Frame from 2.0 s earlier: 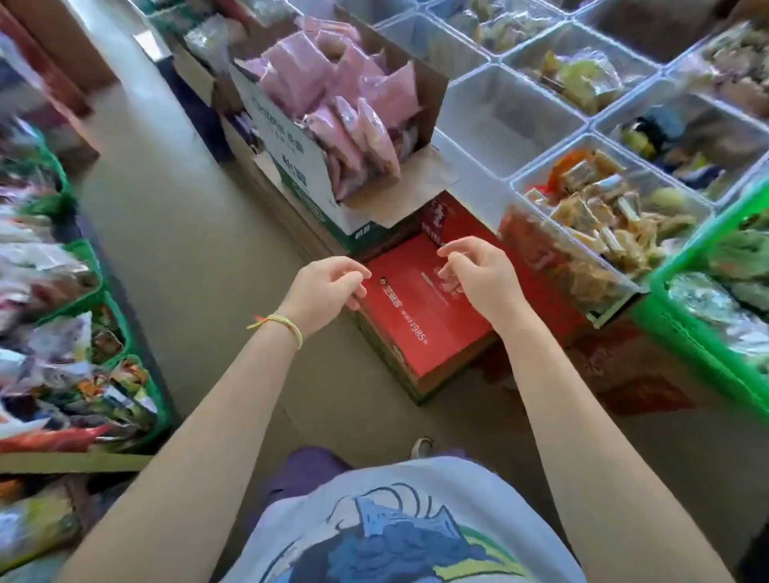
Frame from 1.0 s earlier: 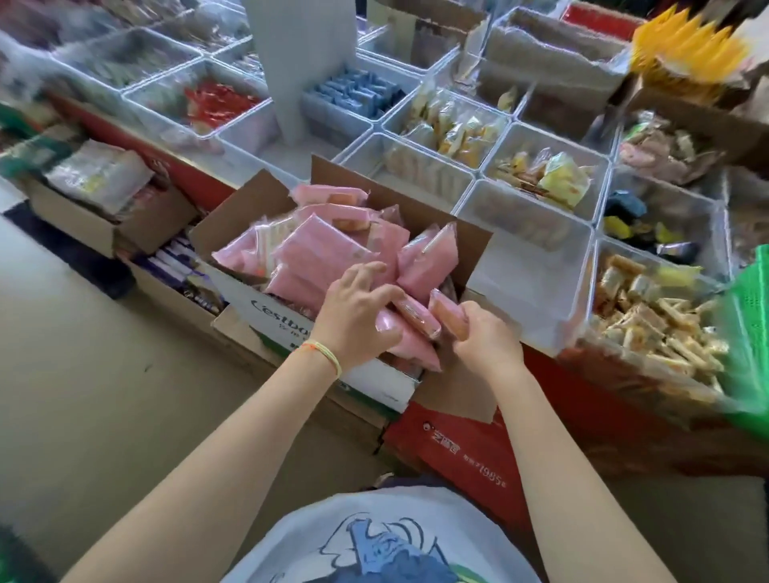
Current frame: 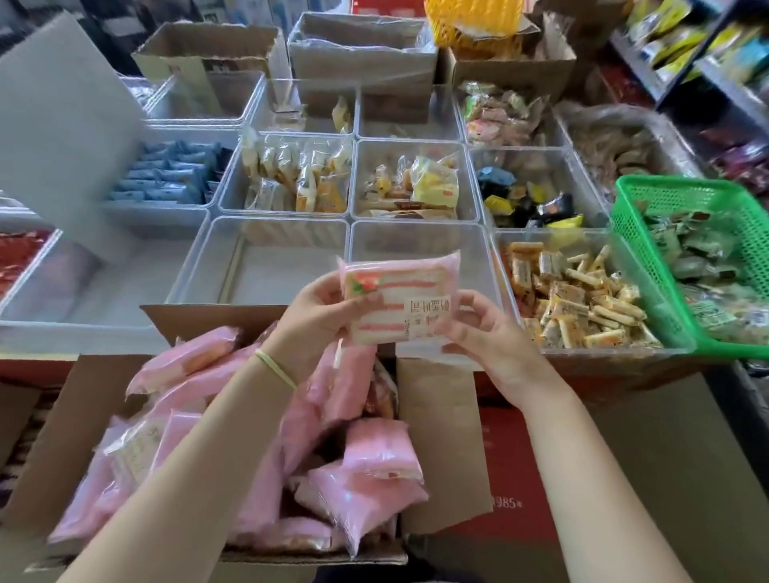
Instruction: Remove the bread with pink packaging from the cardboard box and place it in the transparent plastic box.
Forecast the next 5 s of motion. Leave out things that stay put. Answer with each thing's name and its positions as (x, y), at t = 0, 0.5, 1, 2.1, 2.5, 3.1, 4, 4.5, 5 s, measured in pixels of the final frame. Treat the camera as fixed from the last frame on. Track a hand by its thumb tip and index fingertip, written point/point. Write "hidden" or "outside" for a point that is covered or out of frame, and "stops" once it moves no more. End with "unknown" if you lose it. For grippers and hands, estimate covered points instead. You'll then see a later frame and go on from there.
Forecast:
pink bread packet: (400, 298) (408, 222) (390, 246) stops
pink bread packet: (351, 379) (351, 379) (351, 379) (351, 379) (348, 372) (395, 281) (390, 269) stops
left hand: (381, 301)/(380, 285) (377, 225)/(365, 219) (348, 265)/(339, 278) (351, 258)/(341, 270) (341, 272)/(352, 275) (362, 254)/(385, 259) (356, 270)/(347, 254) (358, 274)/(349, 254) (334, 280)/(331, 299)
right hand: (437, 321)/(436, 300) (410, 240)/(410, 232) (403, 253)/(406, 251) (413, 236)/(407, 225) (351, 331)/(338, 320) (409, 219)/(398, 215) (404, 273)/(404, 268) (407, 269)/(417, 265) (398, 286)/(385, 286)

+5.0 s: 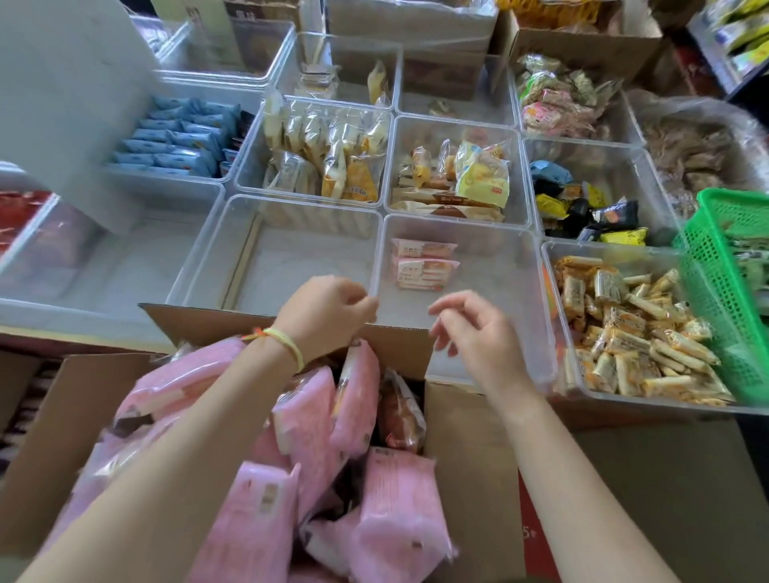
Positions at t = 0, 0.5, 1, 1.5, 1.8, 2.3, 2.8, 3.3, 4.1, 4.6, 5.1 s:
pink bread packet: (356, 397) (358, 383) (392, 387) (440, 250) (437, 257) (420, 287) (420, 287) (420, 287) (418, 299) (418, 280) (424, 283)
left hand: (368, 300)/(363, 322) (335, 353)/(355, 342) (373, 328)/(368, 318) (403, 225)/(405, 214) (379, 286)/(373, 262) (361, 286)/(376, 250) (379, 287)/(382, 264) (389, 293)/(386, 274) (385, 285)/(379, 250) stops
right hand: (447, 317)/(432, 316) (331, 416)/(371, 374) (435, 361)/(417, 346) (490, 239)/(485, 242) (475, 265)/(470, 261) (441, 289)/(462, 273) (474, 286)/(473, 273) (467, 315)/(464, 312) (436, 306)/(435, 311) (432, 284)/(428, 285) (442, 286)/(434, 281)

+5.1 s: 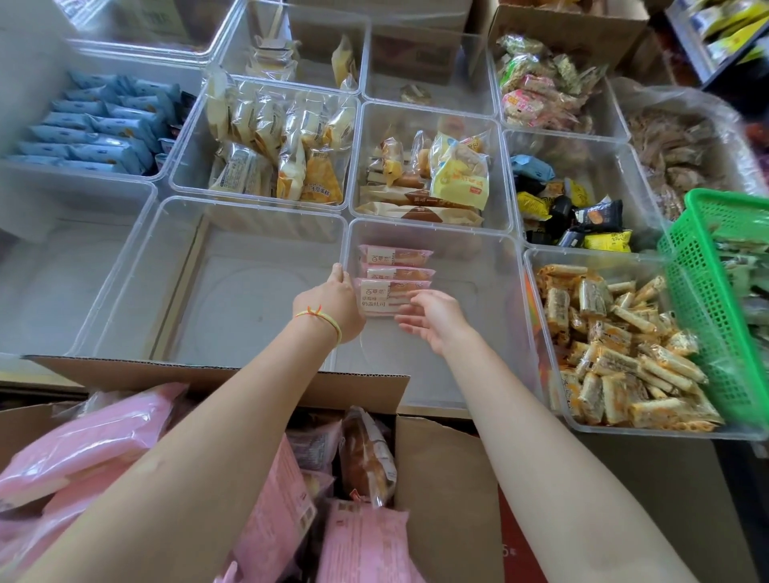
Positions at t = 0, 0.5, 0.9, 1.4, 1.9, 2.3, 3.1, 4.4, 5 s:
pink bread packet: (276, 511) (276, 511) (261, 499) (336, 520) (400, 353) (407, 304) (395, 308) stops
pink bread packet: (365, 546) (365, 546) (365, 546) (365, 546) (365, 546) (365, 546) (365, 546) (406, 501) (481, 336)
left hand: (349, 302)/(342, 266) (303, 355)/(291, 373) (247, 450)/(253, 437) (280, 463)/(316, 394) (372, 282)/(377, 292) (365, 282)/(366, 281) (373, 283)/(371, 293) (406, 477)/(405, 473) (424, 286)/(428, 286)
right hand: (416, 303)/(407, 296) (326, 439)/(319, 440) (207, 566)/(270, 437) (307, 481)/(261, 476) (491, 333)/(443, 332) (453, 296)/(453, 297) (432, 332)/(429, 313) (534, 448)/(510, 437) (535, 304)/(527, 313)

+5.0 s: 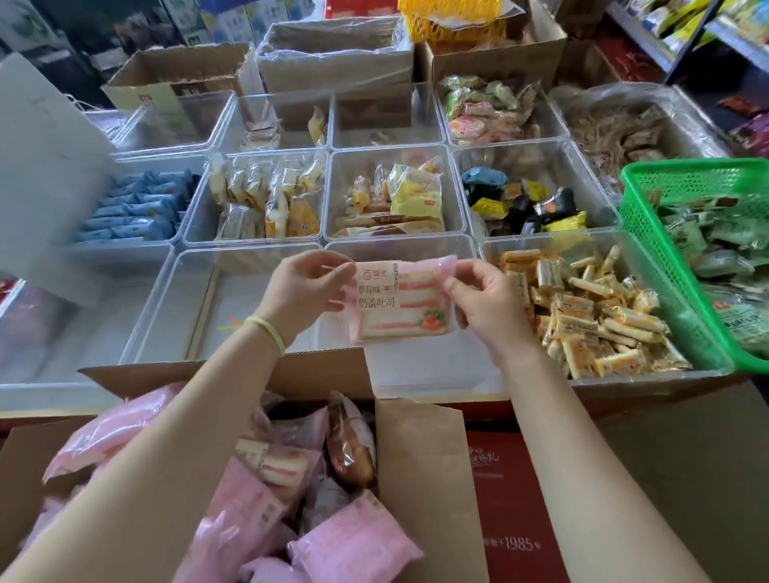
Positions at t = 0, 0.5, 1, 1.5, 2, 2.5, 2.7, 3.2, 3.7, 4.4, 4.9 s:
pink bread packet: (400, 299) (368, 322) stops
pink bread packet: (356, 543) (356, 543) (356, 543) (356, 543) (357, 537) (396, 387) (424, 327) (399, 325) (371, 347) (377, 350) (377, 350)
pink bread packet: (111, 429) (111, 429) (111, 429) (111, 429) (111, 429) (111, 429) (111, 429) (111, 429) (111, 429) (111, 429) (146, 413)
left hand: (350, 268)/(354, 268) (328, 311)/(337, 315) (337, 307)/(343, 316) (351, 443)/(338, 457) (353, 502)/(352, 493) (384, 384)/(419, 383) (365, 295)/(385, 304) (331, 328)/(332, 330) (322, 330)/(323, 347) (301, 318)/(313, 323) (123, 427)/(144, 410)
right hand: (440, 268)/(439, 278) (398, 322)/(397, 318) (403, 330)/(397, 317) (375, 421)/(379, 438) (364, 488)/(373, 487) (428, 384)/(413, 357) (453, 321)/(445, 305) (418, 327)/(419, 318) (381, 357)/(385, 352) (378, 308)/(359, 306) (209, 444)/(185, 443)

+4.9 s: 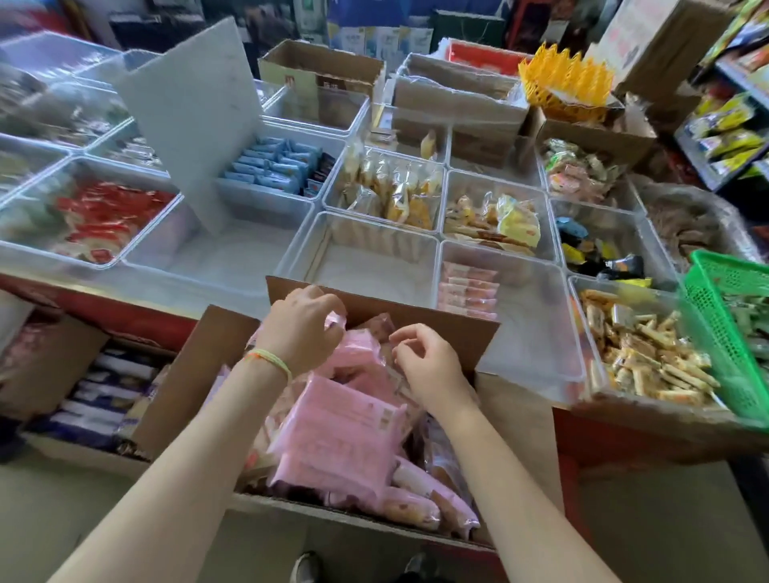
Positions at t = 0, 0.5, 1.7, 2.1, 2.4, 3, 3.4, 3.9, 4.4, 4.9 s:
pink bread packet: (327, 321) (329, 328) (570, 312) (572, 319) (554, 307) (504, 278) (500, 288) (518, 289) stops
left hand: (336, 320)/(343, 315) (330, 330)/(329, 323) (553, 263)/(556, 277) (584, 296)/(576, 299) (573, 274)/(563, 286) (480, 305)/(454, 285) (487, 305)/(451, 291) (485, 284)/(472, 295) (456, 337)/(451, 346) (334, 355)/(327, 329)
right hand: (402, 350)/(388, 344) (387, 341)/(373, 336) (627, 273)/(624, 298) (630, 299)/(635, 286) (569, 298)/(573, 292) (531, 275)/(523, 270) (522, 278)/(516, 266) (515, 291)/(511, 299) (456, 376)/(459, 390) (375, 374)/(361, 325)

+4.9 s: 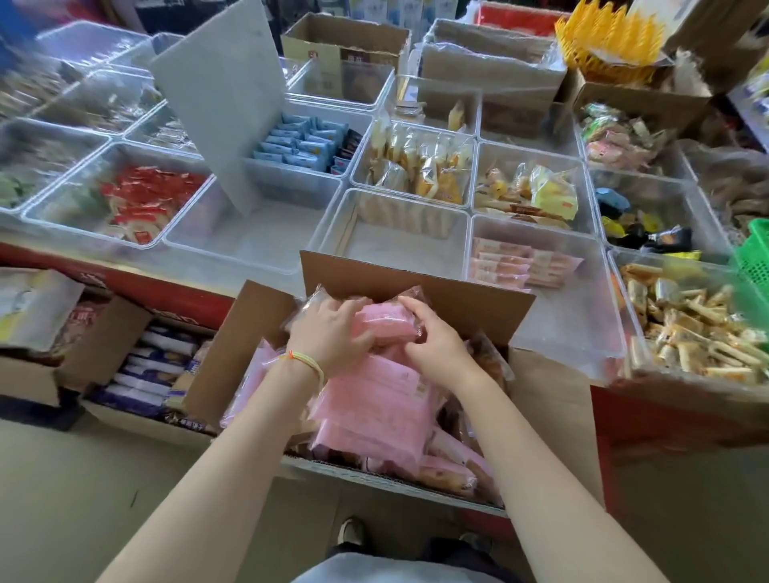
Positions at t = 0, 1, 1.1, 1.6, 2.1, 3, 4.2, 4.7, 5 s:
pink bread packet: (384, 321) (538, 275) (553, 275) (607, 285) (560, 259) (554, 278) stops
pink bread packet: (379, 403) (379, 403) (379, 403) hidden hidden hidden (422, 333) (488, 289) (572, 278)
left hand: (370, 327)/(361, 303) (499, 223)/(512, 239) (527, 218)/(538, 233) (610, 222)/(611, 243) (535, 300)/(524, 281) (559, 258)/(559, 270) (383, 302)/(393, 274) (490, 302)/(477, 298) (556, 249)/(546, 268)
right hand: (410, 345)/(396, 297) (601, 238)/(568, 260) (612, 252)/(606, 261) (623, 282)/(622, 276) (586, 251)/(583, 246) (566, 270)/(561, 277) (428, 330)/(444, 327) (577, 265)/(514, 302) (569, 275)/(548, 271)

